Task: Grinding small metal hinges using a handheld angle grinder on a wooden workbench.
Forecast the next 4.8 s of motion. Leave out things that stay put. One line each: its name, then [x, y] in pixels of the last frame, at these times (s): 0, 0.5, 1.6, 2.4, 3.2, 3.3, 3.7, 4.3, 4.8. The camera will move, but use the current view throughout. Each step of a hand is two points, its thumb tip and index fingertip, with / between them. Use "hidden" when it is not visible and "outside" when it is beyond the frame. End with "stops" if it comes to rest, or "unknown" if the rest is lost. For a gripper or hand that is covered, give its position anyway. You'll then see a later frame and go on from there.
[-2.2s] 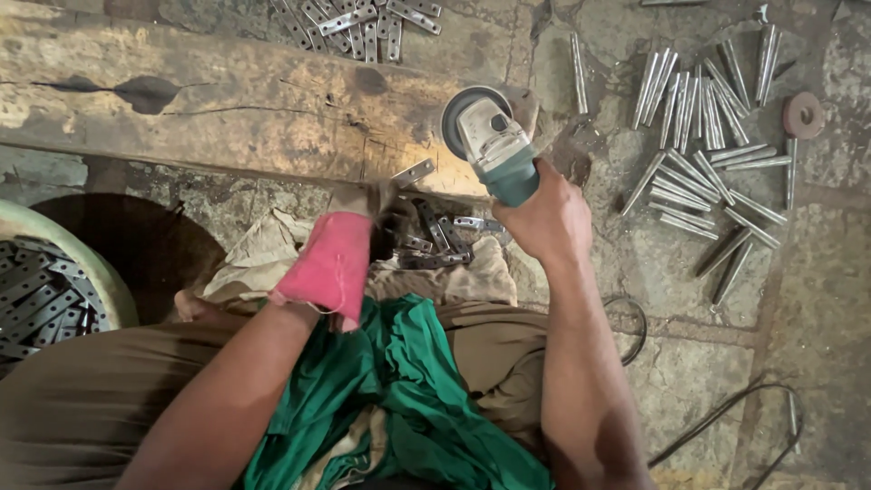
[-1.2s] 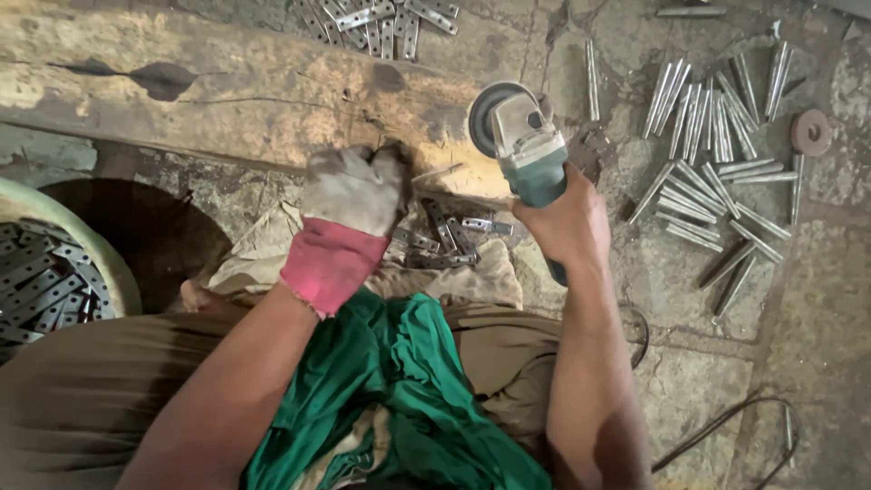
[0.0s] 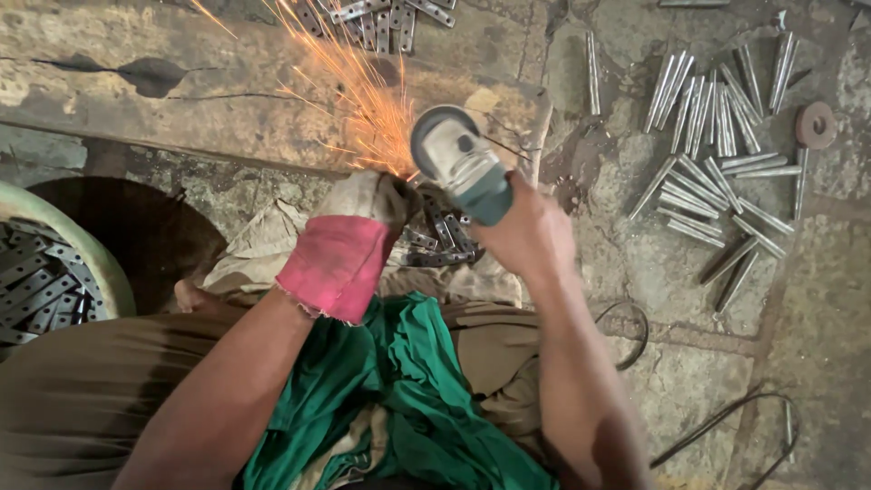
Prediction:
teal and silver angle grinder: [471, 177] [463, 179] [484, 171] [462, 162] [463, 145] [477, 147] [499, 162] [483, 194] [483, 214]
small steel hinge with holes: [412, 181] hidden [413, 182] [412, 191] [408, 179] [404, 181] [390, 186] stops
left hand: [387, 220]/[390, 188] [403, 204]/[387, 203] [368, 247]/[376, 245] [360, 248]/[375, 249] [367, 247]/[378, 245] [369, 248]/[380, 243] [366, 236]/[371, 217] [364, 258]/[373, 245] [361, 283]/[371, 259]
right hand: [476, 223]/[511, 173] [472, 231]/[501, 187] [478, 220]/[515, 184] [464, 209]/[493, 172] [462, 196]/[491, 158] [472, 197]/[505, 159] [492, 209]/[520, 172] [485, 248]/[499, 214] [485, 257]/[501, 214]

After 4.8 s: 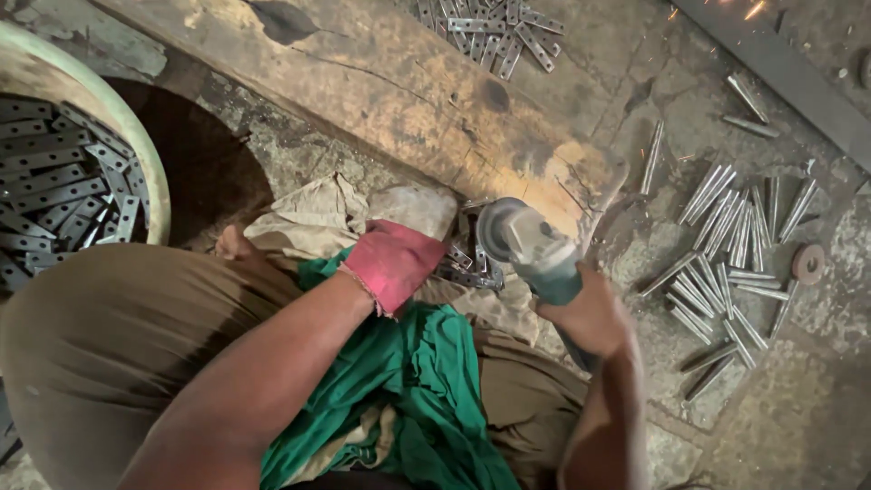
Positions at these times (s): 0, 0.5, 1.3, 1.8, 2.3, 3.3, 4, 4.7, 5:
teal and silver angle grinder: [547, 264] [561, 244] [559, 252] [547, 257] [547, 254] [555, 250] [550, 231] [573, 226] [603, 221]
left hand: [411, 283]/[428, 263] [430, 221]/[434, 211] [424, 258]/[446, 235] [424, 273]/[435, 260] [423, 276]/[439, 258] [430, 233]/[437, 224] [419, 252]/[421, 247] [417, 252]/[422, 249] [451, 216]/[447, 218]
right hand: [538, 304]/[560, 269] [546, 291]/[571, 261] [545, 298]/[569, 268] [538, 302]/[564, 269] [539, 300]/[566, 260] [546, 294]/[575, 260] [535, 277]/[559, 242] [555, 273]/[587, 247] [574, 260]/[605, 239]

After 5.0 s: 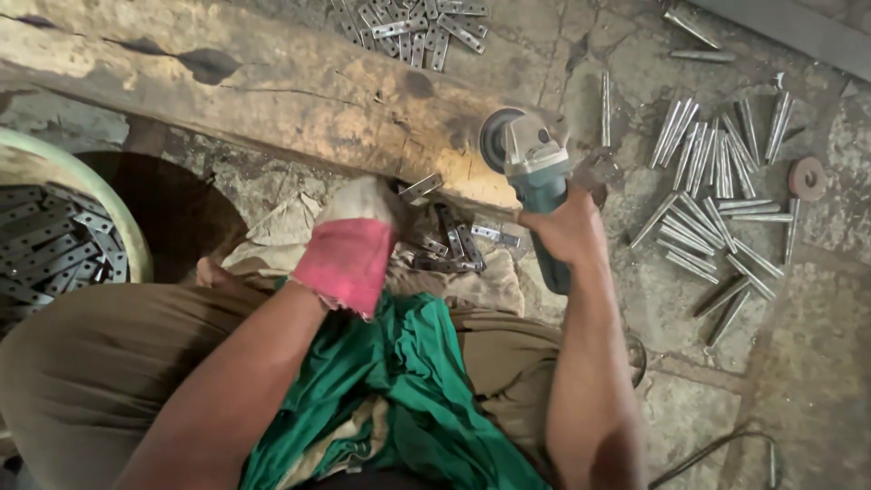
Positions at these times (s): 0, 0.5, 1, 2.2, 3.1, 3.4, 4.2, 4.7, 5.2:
teal and silver angle grinder: [536, 173] [518, 185] [500, 200] [501, 207] [495, 205] [503, 202] [493, 200] [541, 212] [529, 213]
small steel hinge with holes: [419, 188] [417, 187] [420, 198] [426, 202] [422, 206] [423, 211] [423, 207] [423, 209] [416, 192]
left hand: [391, 205]/[390, 210] [375, 248]/[386, 232] [388, 222]/[387, 208] [393, 219]/[392, 218] [373, 261]/[370, 254] [387, 229]/[385, 225] [387, 262]/[389, 241] [383, 238]/[382, 234] [379, 241]/[383, 225]
right hand: [519, 216]/[547, 190] [512, 230]/[539, 202] [496, 242]/[516, 213] [499, 250]/[523, 220] [497, 251]/[524, 215] [500, 247]/[533, 209] [493, 247]/[524, 207] [533, 258]/[559, 225] [522, 260]/[543, 222]

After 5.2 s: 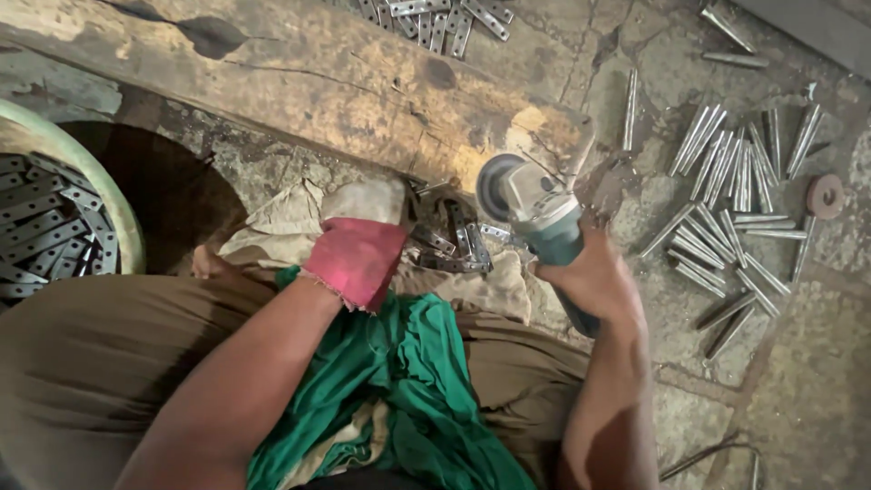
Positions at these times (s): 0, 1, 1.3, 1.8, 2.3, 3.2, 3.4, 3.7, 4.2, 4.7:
teal and silver angle grinder: [547, 222] [518, 235] [516, 235] [516, 233] [524, 223] [528, 208] [527, 209] [535, 204] [520, 199] [518, 198]
left hand: [386, 237]/[392, 219] [402, 223]/[399, 208] [387, 261]/[390, 246] [387, 257]/[392, 246] [409, 227]/[408, 200] [398, 245]/[411, 228] [406, 216]/[402, 209] [393, 251]/[400, 243] [397, 236]/[396, 238] [391, 231]/[390, 236]
right hand: [535, 271]/[560, 232] [515, 279]/[538, 236] [514, 278]/[537, 234] [516, 278]/[543, 234] [517, 270]/[543, 233] [521, 255]/[543, 223] [522, 257]/[541, 224] [525, 248]/[547, 221] [513, 246]/[539, 216] [510, 243]/[550, 198]

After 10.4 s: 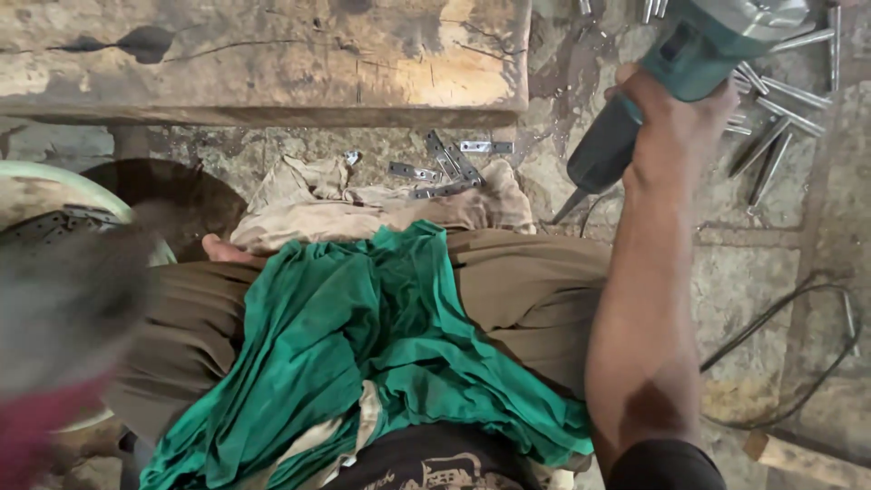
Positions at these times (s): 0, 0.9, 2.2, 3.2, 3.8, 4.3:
teal and silver angle grinder: [701, 41] [731, 35] [691, 39] [499, 77] [469, 83] [448, 97]
small steel hinge with holes: [486, 147] [486, 147] [419, 182] [316, 131] [405, 120] [390, 126]
left hand: [204, 354]/[223, 336] [459, 191]/[459, 192] [448, 187]/[436, 197] [365, 189]/[365, 188] [375, 246]/[375, 241] [363, 264]/[363, 256]
right hand: [634, 72]/[665, 52] [657, 74]/[674, 57] [620, 84]/[645, 63] [489, 133]/[524, 86] [466, 137]/[501, 80] [433, 137]/[478, 90]

